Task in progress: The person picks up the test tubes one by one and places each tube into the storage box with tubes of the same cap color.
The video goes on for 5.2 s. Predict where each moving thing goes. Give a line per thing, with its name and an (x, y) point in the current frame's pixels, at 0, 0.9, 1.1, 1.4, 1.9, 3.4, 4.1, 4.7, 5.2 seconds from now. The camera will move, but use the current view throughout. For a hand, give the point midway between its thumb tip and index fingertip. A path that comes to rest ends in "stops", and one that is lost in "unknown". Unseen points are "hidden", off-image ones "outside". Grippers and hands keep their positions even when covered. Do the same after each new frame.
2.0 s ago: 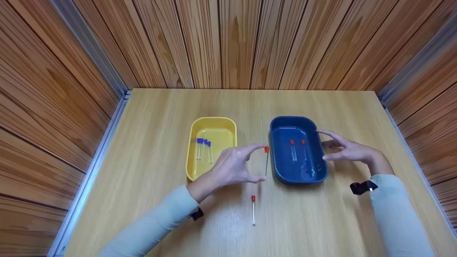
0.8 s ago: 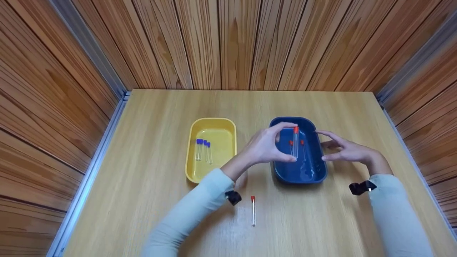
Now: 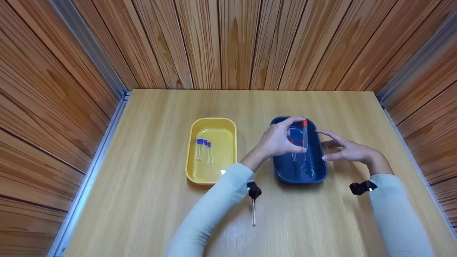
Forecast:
red-capped test tube: (305, 134) (307, 134) (308, 136) (307, 139) (307, 145) (306, 149) stops
left hand: (309, 134) (312, 134) (312, 135) (312, 138) (313, 143) (311, 147) (311, 148) (312, 141) (309, 140)

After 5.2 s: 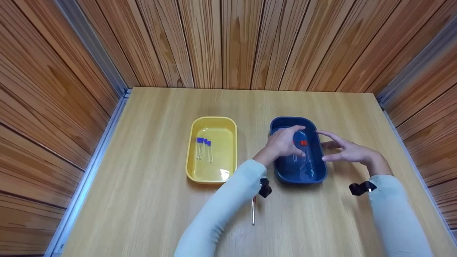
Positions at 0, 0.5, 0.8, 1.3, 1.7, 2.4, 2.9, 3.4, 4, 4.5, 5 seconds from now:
red-capped test tube: (253, 211) (253, 211) (253, 211) (253, 211) (253, 211) (253, 211) (253, 211) (253, 211) (254, 210) (255, 210) (262, 198)
left hand: (309, 141) (304, 144) (303, 150) (288, 156) (280, 166) (273, 190) (263, 205) (258, 212) (259, 212) (260, 211) (266, 197)

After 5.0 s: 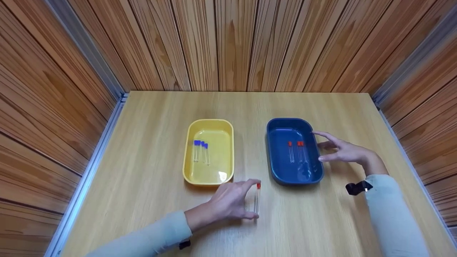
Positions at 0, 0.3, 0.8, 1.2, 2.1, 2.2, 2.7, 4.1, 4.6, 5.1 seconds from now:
red-capped test tube: (257, 199) (261, 185) (267, 169) (273, 160) (290, 146) (288, 143) (292, 138) (297, 131) (296, 134) (297, 141)
left hand: (263, 199) (267, 184) (273, 169) (280, 160) (296, 145) (294, 143) (298, 136) (302, 130) (302, 133) (304, 139)

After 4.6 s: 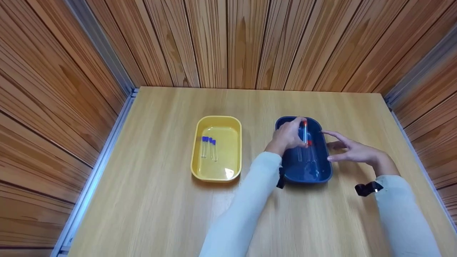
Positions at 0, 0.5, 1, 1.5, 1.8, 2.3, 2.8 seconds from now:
red-capped test tube: (306, 133) (306, 140) (306, 143) (304, 145) (306, 147) stops
left hand: (311, 132) (313, 138) (313, 143) (312, 145) stops

